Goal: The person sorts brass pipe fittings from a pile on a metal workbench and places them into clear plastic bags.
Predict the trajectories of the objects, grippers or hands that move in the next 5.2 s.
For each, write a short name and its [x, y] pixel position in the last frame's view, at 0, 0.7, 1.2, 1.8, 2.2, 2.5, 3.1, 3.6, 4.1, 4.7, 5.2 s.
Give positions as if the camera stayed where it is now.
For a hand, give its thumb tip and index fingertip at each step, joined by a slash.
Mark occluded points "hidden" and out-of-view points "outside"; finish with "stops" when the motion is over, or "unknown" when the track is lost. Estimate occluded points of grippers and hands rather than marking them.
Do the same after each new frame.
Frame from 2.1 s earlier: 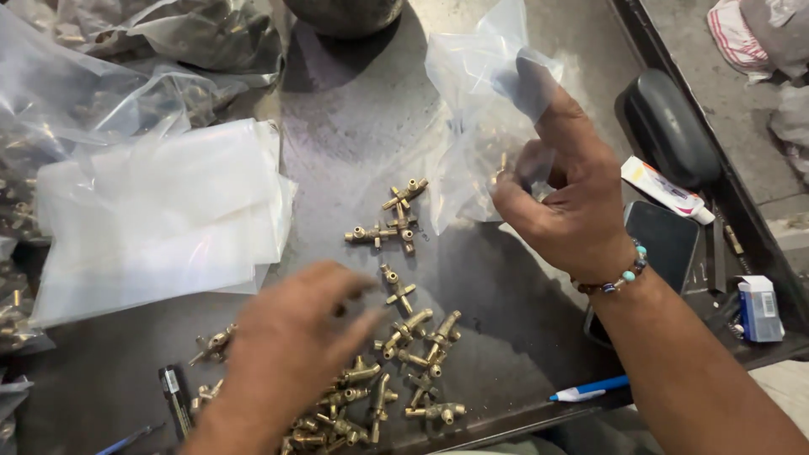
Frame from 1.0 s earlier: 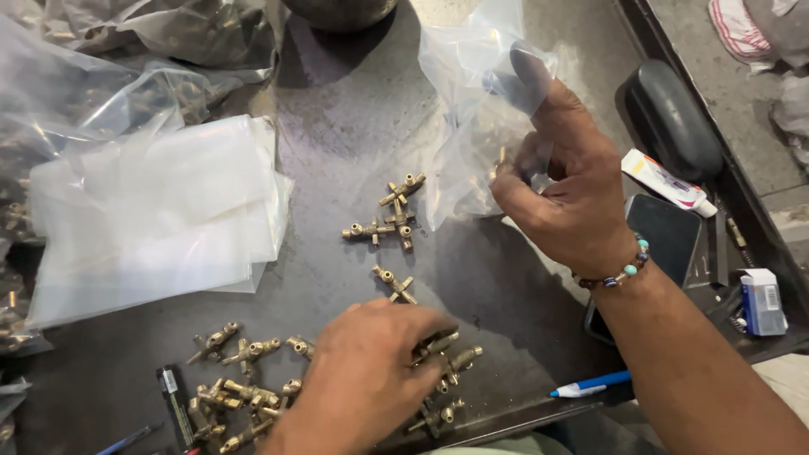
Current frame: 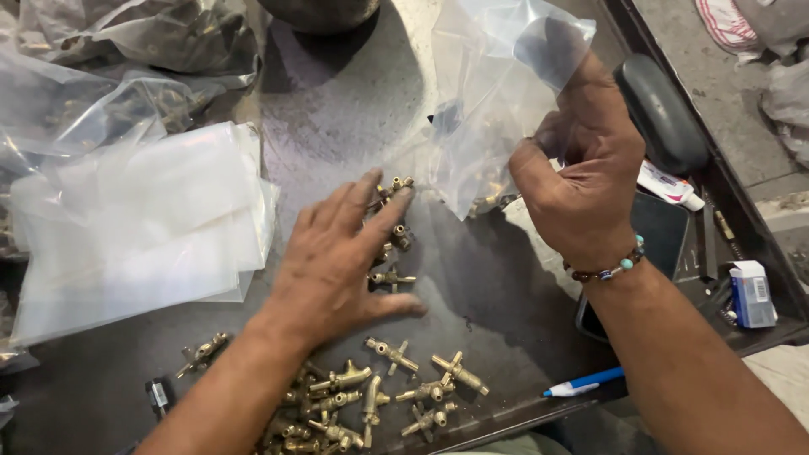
clear plastic bag being filled: [499, 107] [458, 136] [449, 74] [515, 83] [467, 132] [438, 146] [448, 139] [451, 139] [448, 146] [501, 137] [458, 156]
handful of brass fittings: [393, 230] [363, 209] [480, 143] hidden hidden hidden hidden hidden hidden hidden hidden
handful of brass fittings: hidden hidden hidden hidden hidden [323, 362] [378, 252] [383, 249] [401, 258] [467, 141] hidden
left hand: [420, 310]/[404, 193] [385, 223]/[371, 198] [509, 130]/[497, 141] [547, 88]/[462, 102] [359, 300]/[344, 229] [332, 408]/[315, 314] [358, 325]/[339, 299] [395, 304]/[380, 286] [417, 278]/[411, 239] [505, 162]/[490, 77] [394, 163]/[418, 112]
right hand: [518, 140]/[558, 48] [493, 197]/[485, 84] [481, 210]/[498, 67] [545, 122]/outside [521, 170]/[518, 100] [487, 204]/[469, 140] [494, 199]/[480, 136] [498, 198]/[489, 141] [501, 199]/[491, 119] [514, 192]/[533, 87] [515, 186]/[493, 126]

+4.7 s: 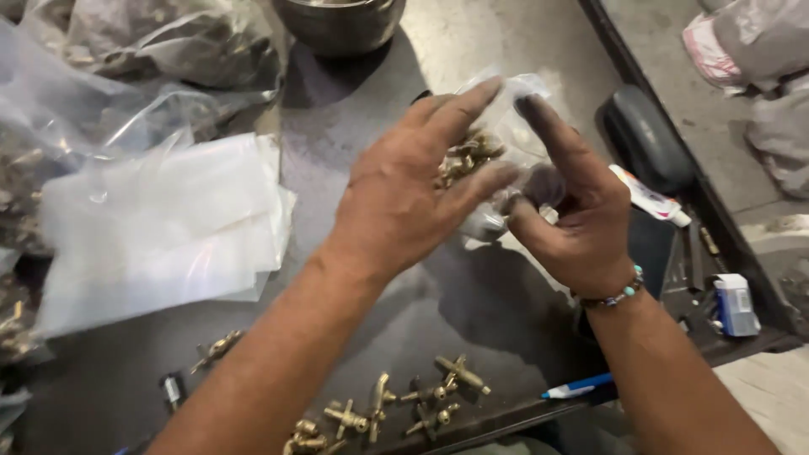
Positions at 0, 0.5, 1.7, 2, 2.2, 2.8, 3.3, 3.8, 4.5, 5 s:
clear plastic bag being filled: [499, 152] [458, 169] [415, 194] [418, 190] [413, 191] [430, 188] [424, 188] [426, 187] [437, 181] [416, 196]
handful of brass fittings: hidden hidden [316, 325] [369, 293] [369, 293] [384, 286] [388, 291] [360, 279] hidden hidden
left hand: [503, 173]/[491, 96] [398, 173]/[422, 127] [297, 366]/[271, 290] [285, 356]/[271, 309] [267, 369]/[241, 333] [406, 337]/[390, 254] [406, 320]/[395, 272] [383, 288]/[373, 269] [394, 211]/[368, 189] [319, 238]/[288, 206]
right hand: [511, 203]/[529, 107] [511, 198]/[492, 142] [474, 193]/[449, 159] [477, 189]/[452, 156] [476, 189]/[448, 155] [479, 185]/[452, 153] [482, 190]/[453, 149] [482, 193]/[454, 148] [483, 200]/[471, 121] [473, 171]/[491, 81]

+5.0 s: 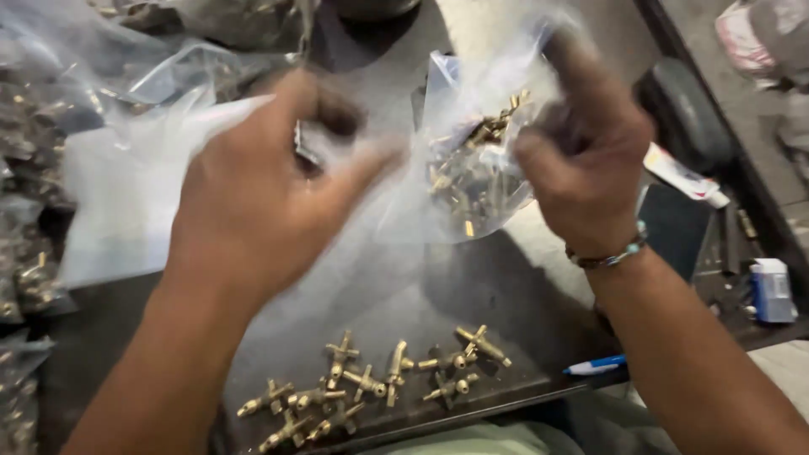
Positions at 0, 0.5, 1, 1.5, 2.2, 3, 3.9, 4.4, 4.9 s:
clear plastic bag being filled: [474, 145] [463, 156] [459, 161] [459, 163] [462, 163] [459, 161] [492, 195] [478, 147] [471, 155]
handful of brass fittings: hidden [391, 347] [420, 307] [434, 291] [431, 295] [430, 285] [479, 103] hidden hidden
left hand: [391, 162]/[357, 135] [387, 381]/[376, 310] [375, 365]/[358, 293] [432, 344]/[434, 317] [407, 343]/[390, 326] [446, 320]/[448, 280] [520, 110]/[500, 89] [437, 179]/[411, 156] [440, 193]/[411, 164]
right hand: [534, 123]/[570, 27] [519, 146]/[513, 68] [516, 151]/[503, 77] [516, 150]/[507, 74] [516, 151]/[504, 75] [514, 153]/[503, 74] [503, 179]/[514, 65] [511, 156]/[522, 52] [509, 150]/[504, 81]

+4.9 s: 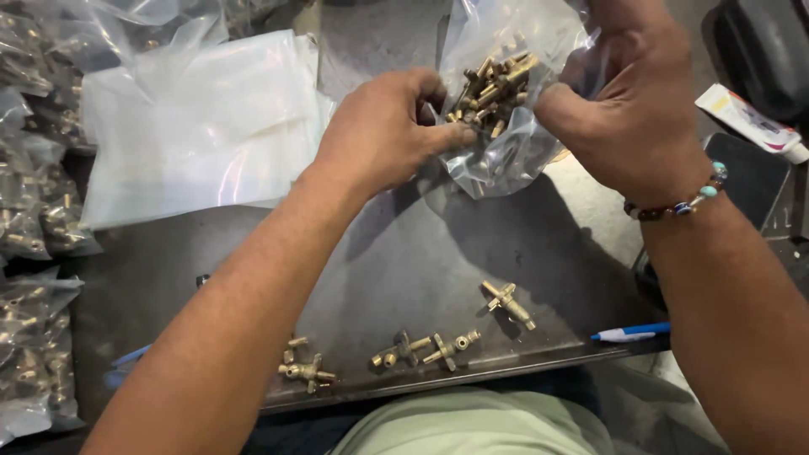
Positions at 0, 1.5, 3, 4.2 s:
clear plastic bag being filled: [506, 99] [462, 114] [459, 112] [464, 107]
handful of brass fittings: [411, 350] [411, 350] [513, 307] [430, 253]
left hand: [469, 143]/[438, 112] [265, 362]/[258, 310] [515, 350]/[530, 300] [477, 267]/[445, 239]
right hand: [550, 90]/[550, 3] [526, 113]/[505, 53] [543, 110]/[514, 43] [533, 124]/[516, 33]

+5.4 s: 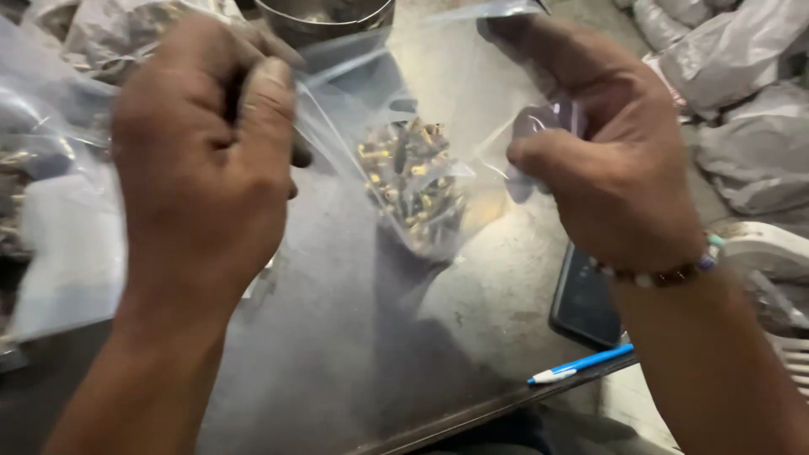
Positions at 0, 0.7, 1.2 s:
clear plastic bag being filled: [411, 145] [425, 234] [494, 242]
left hand: [290, 70]/[291, 86] [424, 273]/[391, 170] [492, 260]/[478, 247]
right hand: [516, 149]/[509, 30] [475, 290]/[463, 238] [586, 302]/[665, 263]

